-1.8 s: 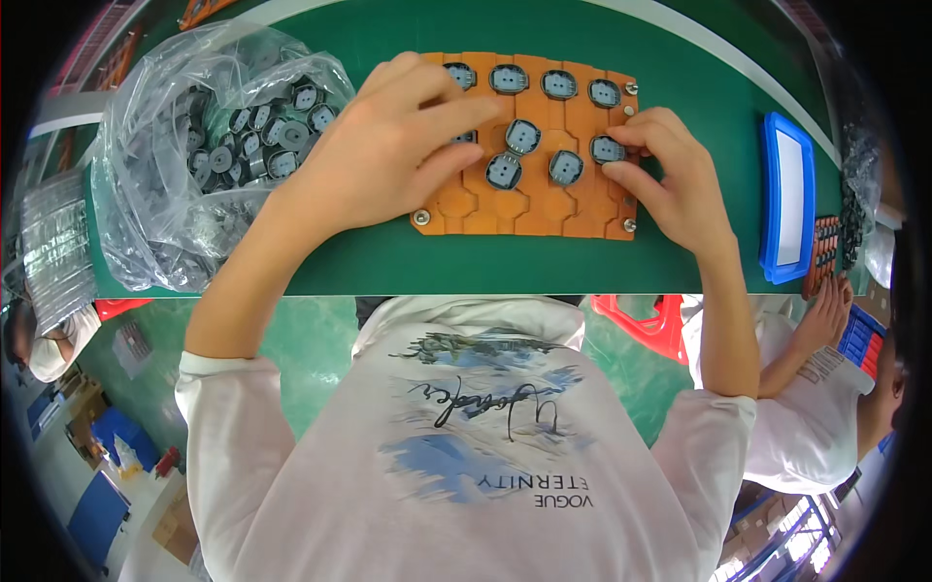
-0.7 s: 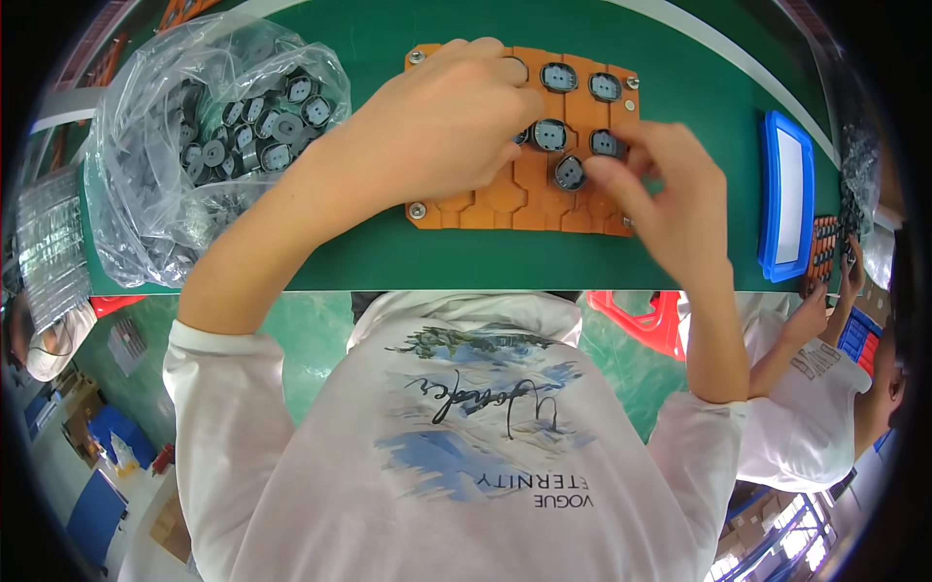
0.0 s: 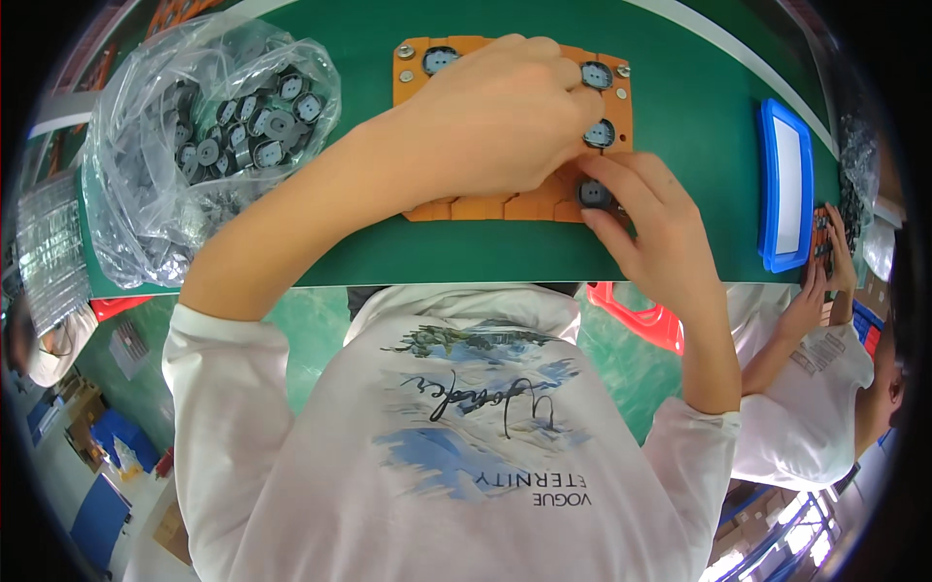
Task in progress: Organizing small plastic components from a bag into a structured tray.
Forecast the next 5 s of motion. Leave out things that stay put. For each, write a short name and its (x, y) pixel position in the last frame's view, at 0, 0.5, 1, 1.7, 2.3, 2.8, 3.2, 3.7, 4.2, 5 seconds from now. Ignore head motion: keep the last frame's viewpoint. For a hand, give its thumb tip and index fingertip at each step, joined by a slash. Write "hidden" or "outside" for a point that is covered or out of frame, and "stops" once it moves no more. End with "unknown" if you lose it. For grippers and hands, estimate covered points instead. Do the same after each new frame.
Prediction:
small grey plastic component: (551, 131) (560, 136) (556, 132) (551, 126) (543, 123) (534, 121) stops
small grey plastic component: hidden hidden hidden hidden (308, 135) (463, 190) (463, 191) (464, 188) (464, 185) (445, 181)
small grey plastic component: hidden hidden hidden hidden hidden (301, 102) (510, 178) (511, 189) (507, 181) (494, 180)
left hand: (552, 161)/(555, 118) (534, 145)/(558, 123) (535, 135)/(544, 111) (533, 140)/(551, 113) (301, 147)/(296, 124) (436, 199)/(439, 184) (439, 218)/(453, 172) (434, 211)/(452, 181) (437, 206)/(452, 176) (289, 111)/(283, 90)
right hand: (595, 208)/(589, 173) (599, 217)/(597, 176) (595, 214)/(602, 172) (588, 187)/(586, 123) (396, 133)/(375, 101) (288, 81)/(299, 55) (505, 203)/(510, 159) (517, 214)/(515, 174) (511, 206)/(520, 176) (502, 269)/(490, 180)

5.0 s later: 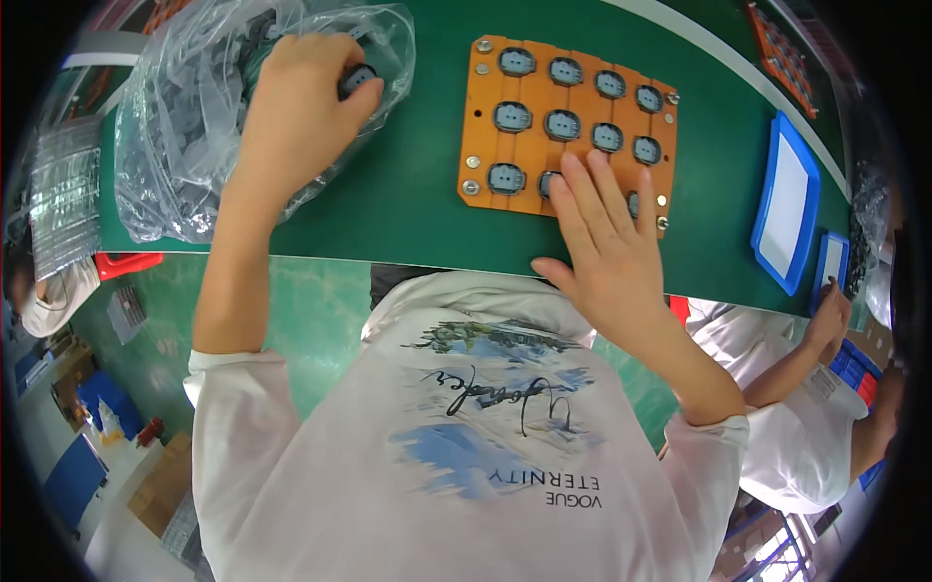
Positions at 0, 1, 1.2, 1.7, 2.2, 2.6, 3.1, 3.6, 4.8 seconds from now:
orange slotted fixture board: (572, 132) (572, 132) (572, 132) (572, 132) (572, 132) (572, 132) (554, 39) outside outside
blue tray with white liner: (786, 202) (778, 207) (746, 184) (742, 178) (737, 173) (739, 170) (746, 172) (746, 172) (592, 108)
small grey plastic component: (358, 81) (576, 198) (568, 194) (571, 196) hidden hidden hidden hidden hidden
left hand: (368, 80)/(365, 59) (550, 210)/(584, 190) (550, 212)/(578, 188) (556, 213)/(584, 190) (560, 220)/(581, 201) (577, 230)/(581, 197) (510, 94)/(452, 14) outside (308, 48)/(289, 36)
right hand: (546, 272)/(553, 184) (727, 240)/(747, 225) (702, 249)/(720, 230) (700, 249)/(716, 231) (706, 262)/(722, 239) (702, 250)/(728, 212) (586, 103)/(632, 70) outside (581, 43)/(578, 28)

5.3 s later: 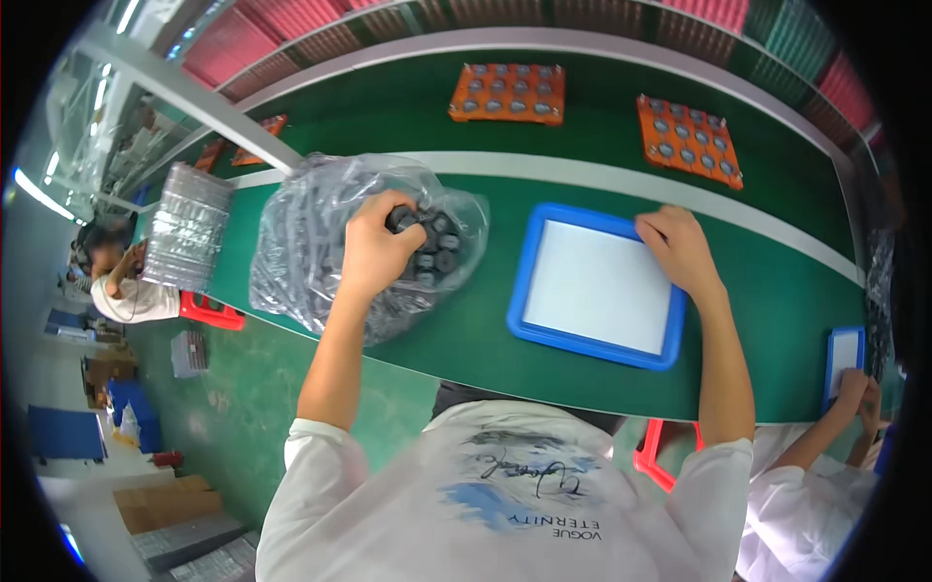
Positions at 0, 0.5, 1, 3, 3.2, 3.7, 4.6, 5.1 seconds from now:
blue tray with white liner: (600, 285) (587, 300) stops
handful of grey plastic components: (405, 221) (595, 295) (593, 302) hidden hidden hidden hidden hidden
small grey plastic component: hidden hidden hidden (596, 308) (596, 308) (597, 309) (587, 280) (562, 270)
left hand: (415, 229)/(410, 209) (584, 327)/(617, 275) (534, 303)/(549, 278) (542, 252)/(550, 231) (541, 250)/(549, 233) (556, 314)/(569, 301) (528, 268)/(542, 259) (532, 270)/(538, 259)
right hand: (643, 231)/(643, 223) (637, 240)/(639, 225) (616, 167)/(614, 145) (577, 263)/(573, 252) (576, 262)/(571, 251) (604, 322)/(598, 296) (597, 282)/(601, 274) (569, 285)/(571, 268)

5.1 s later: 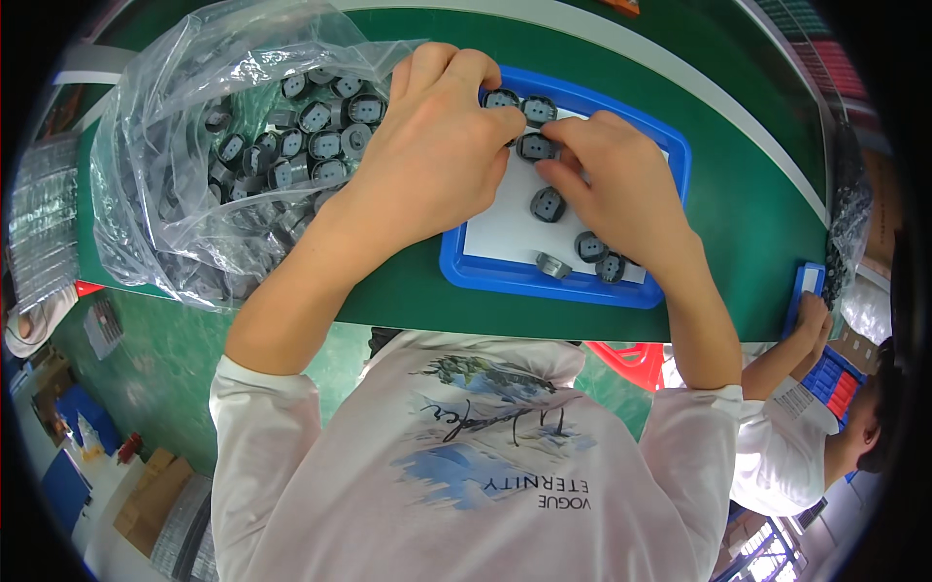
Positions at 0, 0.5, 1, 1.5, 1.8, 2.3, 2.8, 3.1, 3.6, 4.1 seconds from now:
small grey plastic component: (548, 204) (548, 204) (524, 189) (498, 175) (496, 162) stops
small grey plastic component: hidden hidden (610, 220) (598, 190) (552, 198) (547, 198) (530, 177) stops
small grey plastic component: (552, 265) (552, 265) (552, 265) (552, 265) (552, 265) (552, 265) (552, 265) (552, 265) (556, 268) (544, 227)
left hand: (490, 146)/(501, 130) (491, 145)/(502, 129) (548, 221)/(560, 202) (474, 191)/(491, 177) (479, 189)/(485, 179) (480, 183)/(495, 174) (481, 186)/(493, 176) (479, 188)/(494, 176) (367, 132)/(372, 100) (344, 112)/(338, 83)
right hand: (544, 167)/(547, 144) (539, 166)/(545, 159) (613, 216)/(609, 177) (592, 209)/(591, 184) (552, 228)/(570, 211) (553, 221)/(558, 209) (551, 201)/(546, 189) (548, 197)/(543, 185) (553, 288)/(552, 257) (551, 226)/(554, 207)

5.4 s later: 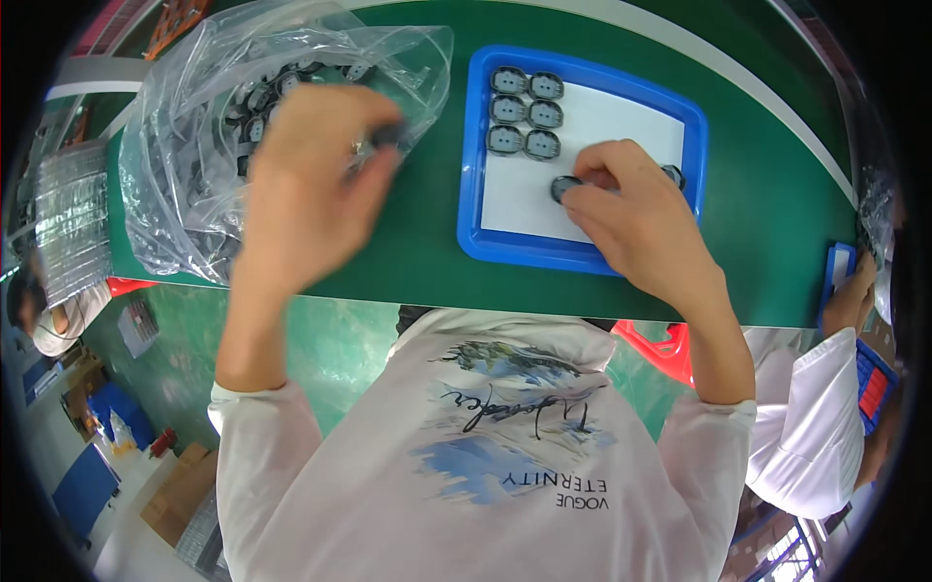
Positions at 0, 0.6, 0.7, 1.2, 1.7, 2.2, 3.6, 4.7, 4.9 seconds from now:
small grey plastic component: (386, 135) (503, 169) (506, 169) (500, 168) (500, 168) (500, 168) hidden hidden hidden
small grey plastic component: (566, 189) (537, 175) stops
small grey plastic component: hidden hidden hidden hidden (338, 122) (476, 206) hidden (495, 205) (495, 205)
small grey plastic component: hidden hidden hidden (609, 225) (576, 211) (560, 208) hidden (534, 209) (534, 209)
small grey plastic component: hidden hidden hidden hidden hidden hidden (641, 184) (588, 99) (580, 96)
small grey plastic component: hidden hidden hidden hidden hidden hidden (664, 181) (629, 115) (629, 105)
left hand: (378, 153)/(391, 119) (494, 196)/(495, 179) (499, 192)/(494, 179) (356, 88)/(357, 66) (331, 135)/(345, 107) (466, 231)/(466, 221) (600, 207)/(615, 185) (580, 113)/(577, 91) (581, 92)/(572, 72)
right hand: (583, 210)/(577, 201) (558, 198)/(550, 188) (558, 199)/(551, 188) (629, 225)/(620, 189) (598, 229)/(590, 211) (582, 228)/(578, 218) (675, 222)/(672, 173) (629, 120)/(626, 103) (634, 118)/(629, 87)

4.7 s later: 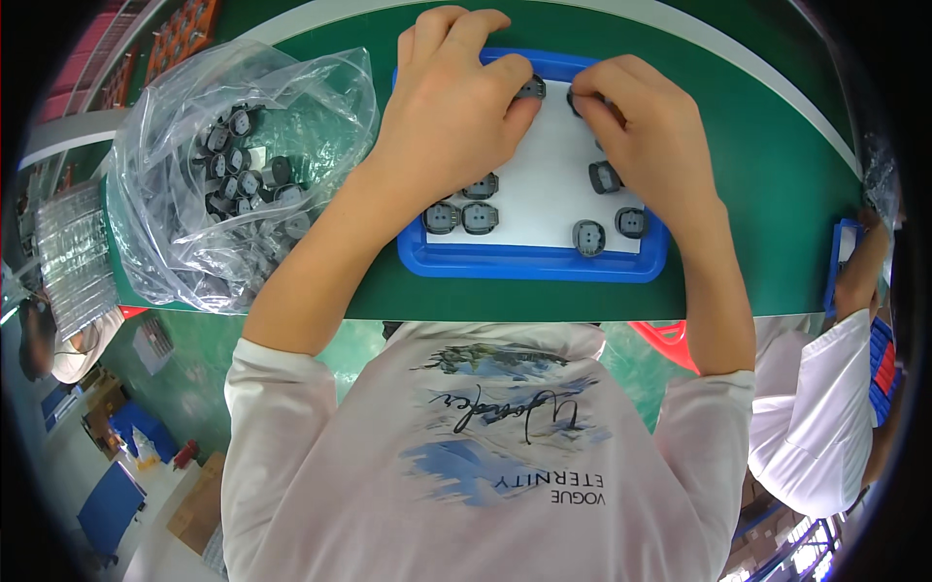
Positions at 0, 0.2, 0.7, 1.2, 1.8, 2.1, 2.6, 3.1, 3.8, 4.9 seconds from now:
small grey plastic component: (580, 99) (574, 89) (552, 91) stops
small grey plastic component: hidden hidden hidden hidden (606, 122) (614, 110) (592, 101) stops
small grey plastic component: hidden hidden hidden hidden (612, 169) (612, 169) (612, 169) (612, 169) (624, 149) (625, 109)
small grey plastic component: (604, 178) (604, 178) (604, 178) (604, 178) (604, 178) (604, 178) (604, 178) (604, 178) (566, 155) (530, 123)
left hand: (524, 105)/(516, 82) (520, 83)/(507, 63) (525, 84)/(534, 65) (506, 97)/(516, 72) (556, 100)/(560, 87) (538, 108)/(541, 90) (532, 103)/(539, 87) (542, 116)/(566, 94) (544, 168)/(550, 145) (519, 135)/(518, 119)
right hand: (583, 105)/(578, 87) (586, 102)/(574, 69) (573, 108)/(573, 91) (578, 103)/(572, 87) (608, 142)/(601, 108) (606, 121)/(601, 93) (617, 118)/(610, 107) (637, 145)/(626, 109) (627, 164)/(622, 133) (638, 125)/(636, 117)

